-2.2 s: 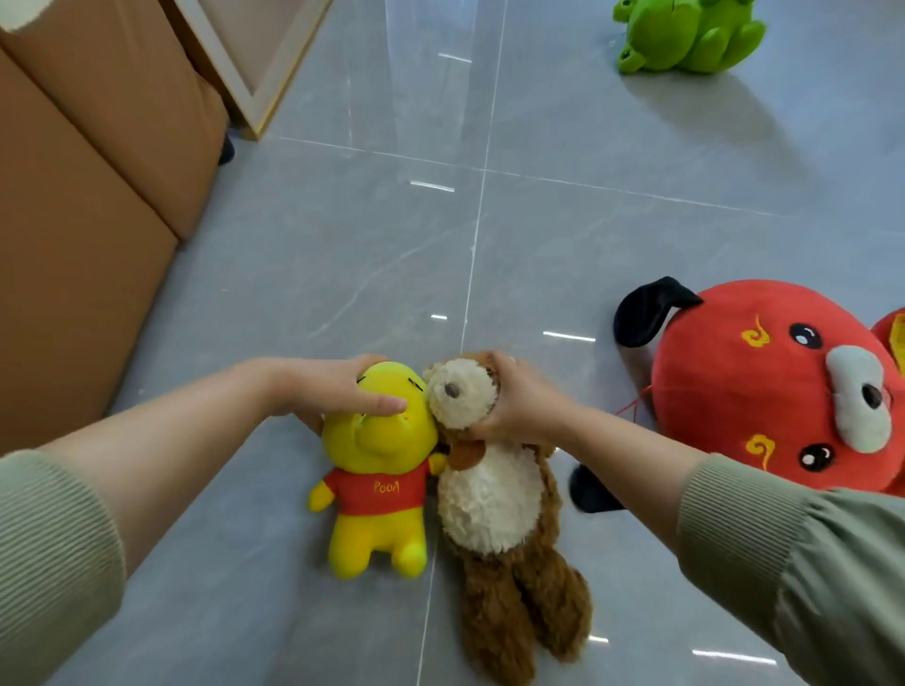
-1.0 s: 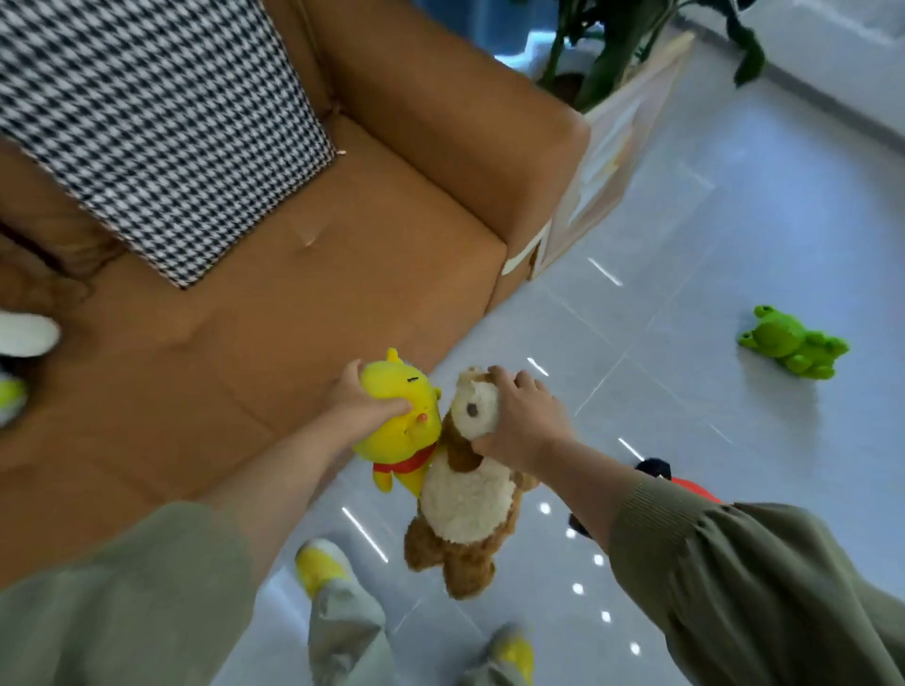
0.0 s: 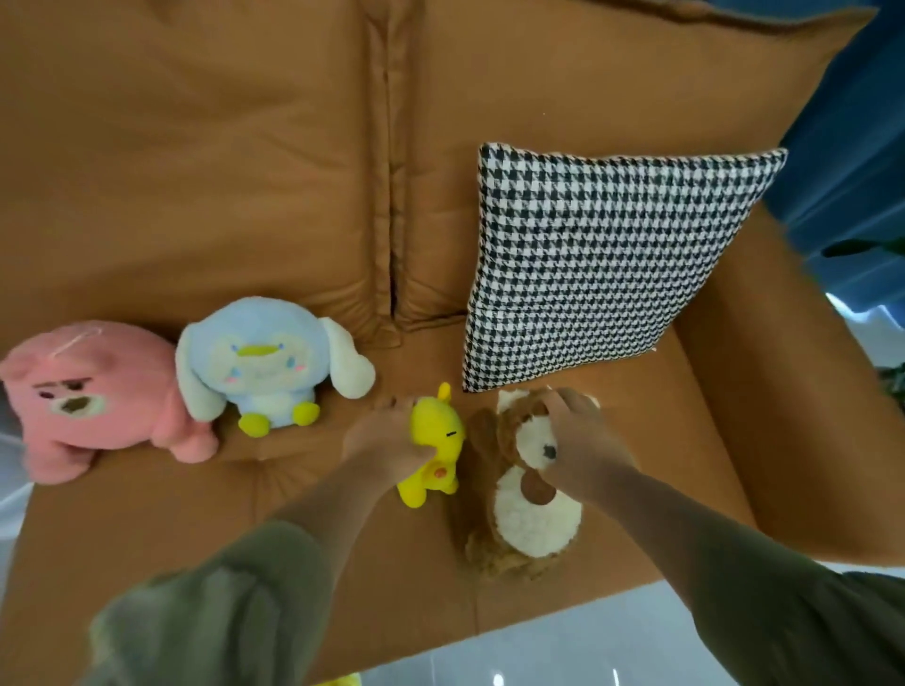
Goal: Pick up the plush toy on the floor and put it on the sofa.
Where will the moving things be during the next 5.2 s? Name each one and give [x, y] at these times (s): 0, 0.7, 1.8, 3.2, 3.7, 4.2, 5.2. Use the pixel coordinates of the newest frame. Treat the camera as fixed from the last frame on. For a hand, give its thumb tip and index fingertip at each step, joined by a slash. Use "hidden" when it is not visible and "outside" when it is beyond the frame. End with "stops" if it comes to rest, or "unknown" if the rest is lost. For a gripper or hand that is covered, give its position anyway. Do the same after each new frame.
yellow Winnie the Pooh plush: [431, 447] [435, 343] [412, 319] stops
brown and white teddy bear: [530, 488] [535, 414] [547, 397] [549, 401] [550, 399] [532, 389] [527, 401]
left hand: [439, 446]/[418, 393] [417, 323]/[414, 290] [526, 417]/[518, 347] [555, 390]/[520, 333] [568, 396]/[527, 336] [513, 373]/[498, 351] [510, 380]/[480, 386]
right hand: [545, 458]/[533, 394] [528, 382]/[520, 329] [560, 403]/[561, 334] [594, 388]/[608, 397] [560, 424]/[539, 388] [527, 392]/[532, 347] [547, 381]/[547, 298]

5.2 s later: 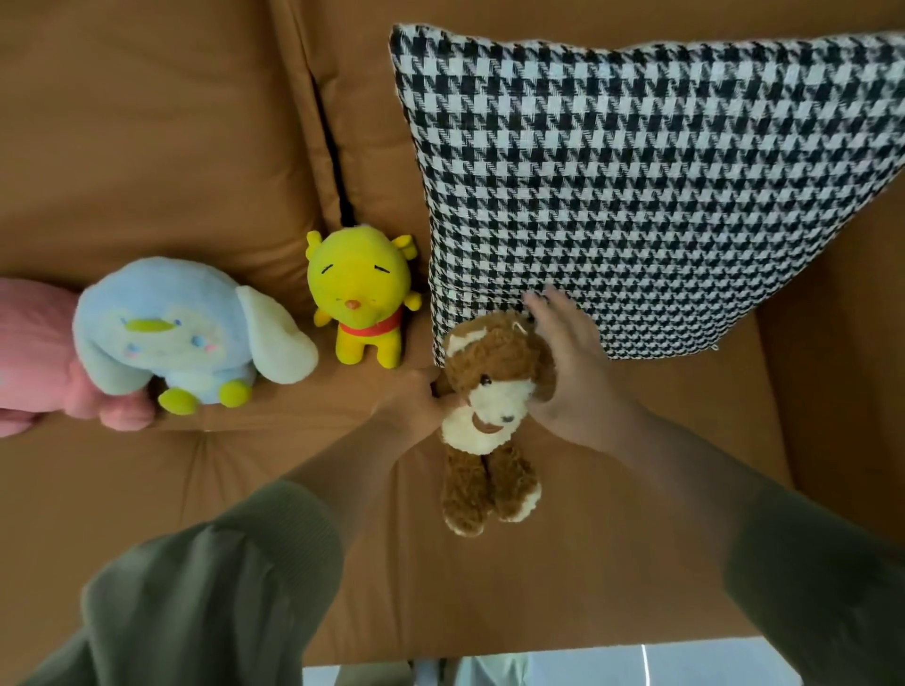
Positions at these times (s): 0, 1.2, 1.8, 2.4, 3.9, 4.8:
brown and white teddy bear: [488, 421] [476, 412] [496, 404] [493, 407] [505, 420] [492, 396]
left hand: [475, 389]/[447, 384] [436, 456]/[427, 406] [478, 444]/[455, 410] [464, 432]/[426, 362] [481, 440]/[458, 339] [514, 585]/[531, 486]
right hand: [515, 402]/[521, 288] [542, 385]/[571, 351] [476, 478]/[488, 454] [539, 402]/[557, 349] [541, 424]/[567, 370] [570, 603]/[609, 537]

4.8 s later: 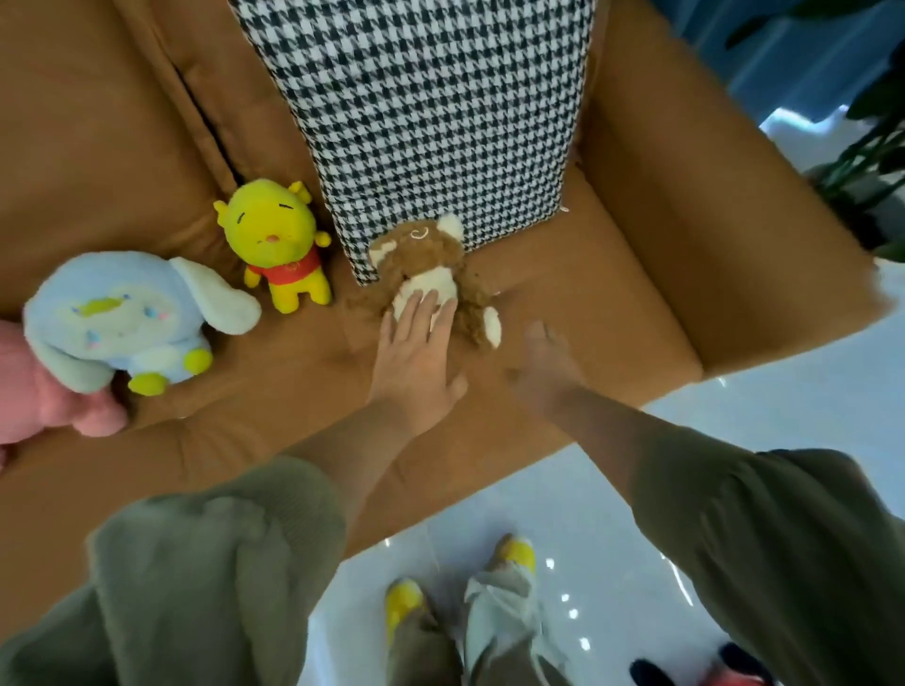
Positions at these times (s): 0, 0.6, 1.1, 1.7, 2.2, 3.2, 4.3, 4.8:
red dog plush with black ears: [728, 675] [728, 675] [728, 675] outside outside outside outside [818, 583]
left hand: [464, 366]/[449, 291] [720, 642]/[747, 580] outside outside outside outside unknown
right hand: [508, 368]/[520, 322] [788, 674]/[812, 615] outside outside outside outside unknown

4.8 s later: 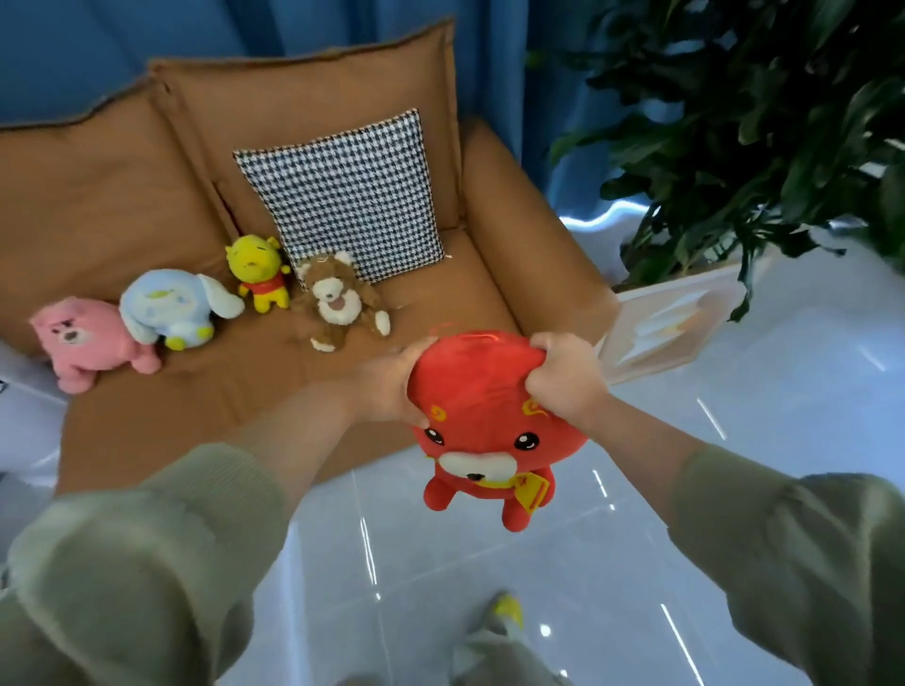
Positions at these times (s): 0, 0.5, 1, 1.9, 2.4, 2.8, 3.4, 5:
red dog plush with black ears: [489, 424] [444, 327] [466, 259] [459, 229] [459, 229] [462, 235] stops
left hand: [433, 429]/[440, 335] [420, 307]/[406, 231] [450, 206]/[439, 173] [447, 178]/[427, 147] [448, 185]/[425, 144] [440, 176]/[404, 167] [399, 190]/[398, 184] [422, 162]/[411, 141]
right hand: [542, 383]/[533, 378] [478, 255]/[474, 248] [495, 176]/[493, 166] [480, 156]/[472, 141] [472, 173]/[461, 134] [505, 164]/[522, 155] [497, 171]/[498, 147] [448, 148]/[445, 116]

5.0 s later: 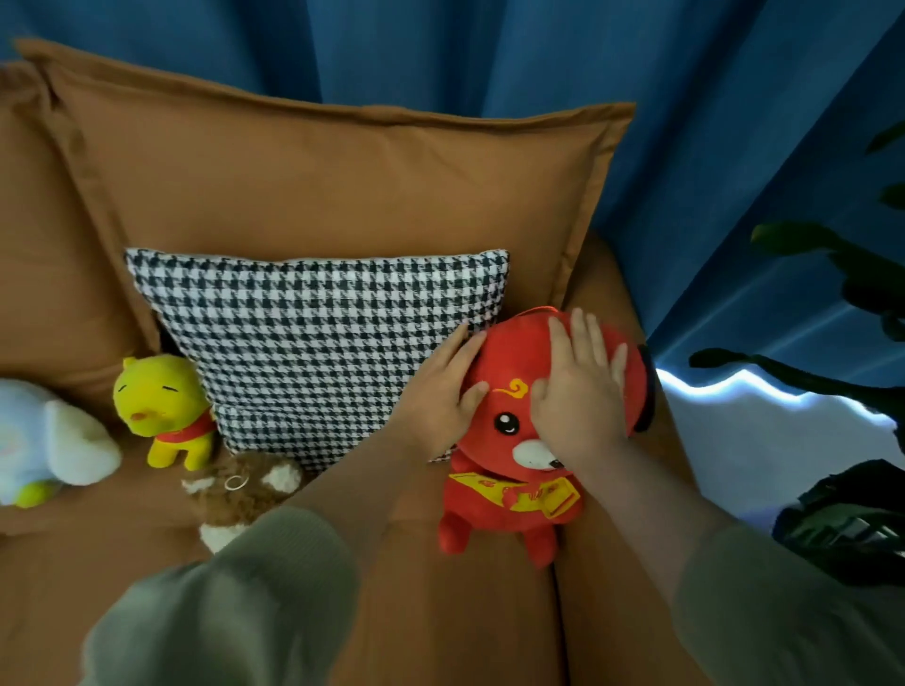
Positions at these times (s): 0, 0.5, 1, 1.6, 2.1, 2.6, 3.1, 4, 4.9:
brown and white teddy bear: [240, 509] [246, 525] [191, 529] [199, 524] [190, 540] [190, 541] [208, 525] [222, 516] [222, 516]
right hand: [546, 371]/[563, 305] [257, 515]/[299, 430] [168, 515]/[189, 472] [186, 504]/[238, 442] [197, 506]/[234, 459] [195, 480]/[207, 479] [230, 458]/[270, 451] outside/[478, 646] unknown

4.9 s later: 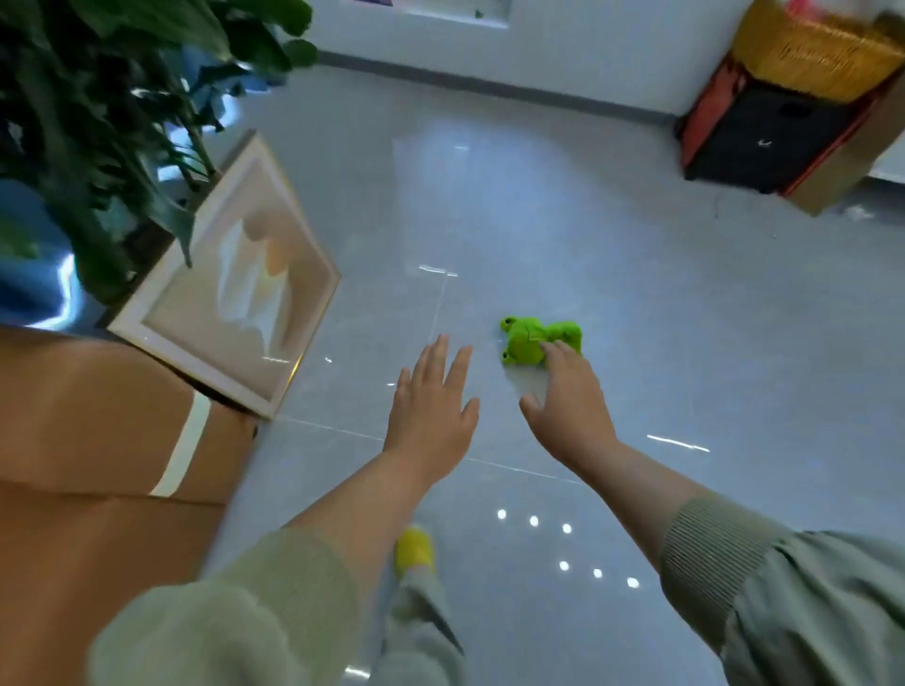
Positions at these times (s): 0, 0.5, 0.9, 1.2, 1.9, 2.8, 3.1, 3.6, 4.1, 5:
green frog plush: [540, 341] [540, 341] [540, 341] [545, 342] [553, 340] [693, 270] [737, 350] outside hidden hidden
left hand: [475, 389]/[461, 334] [534, 298]/[524, 271] [527, 323]/[514, 307] [525, 327]/[510, 325] [544, 327]/[536, 321] [694, 262]/[658, 255] [743, 336]/[681, 317] outside unknown
right hand: [526, 391]/[544, 340] [586, 307]/[599, 285] [555, 333]/[565, 304] [552, 352]/[560, 320] [564, 350]/[574, 333] [713, 268]/[668, 238] [759, 343]/[696, 322] outside unknown

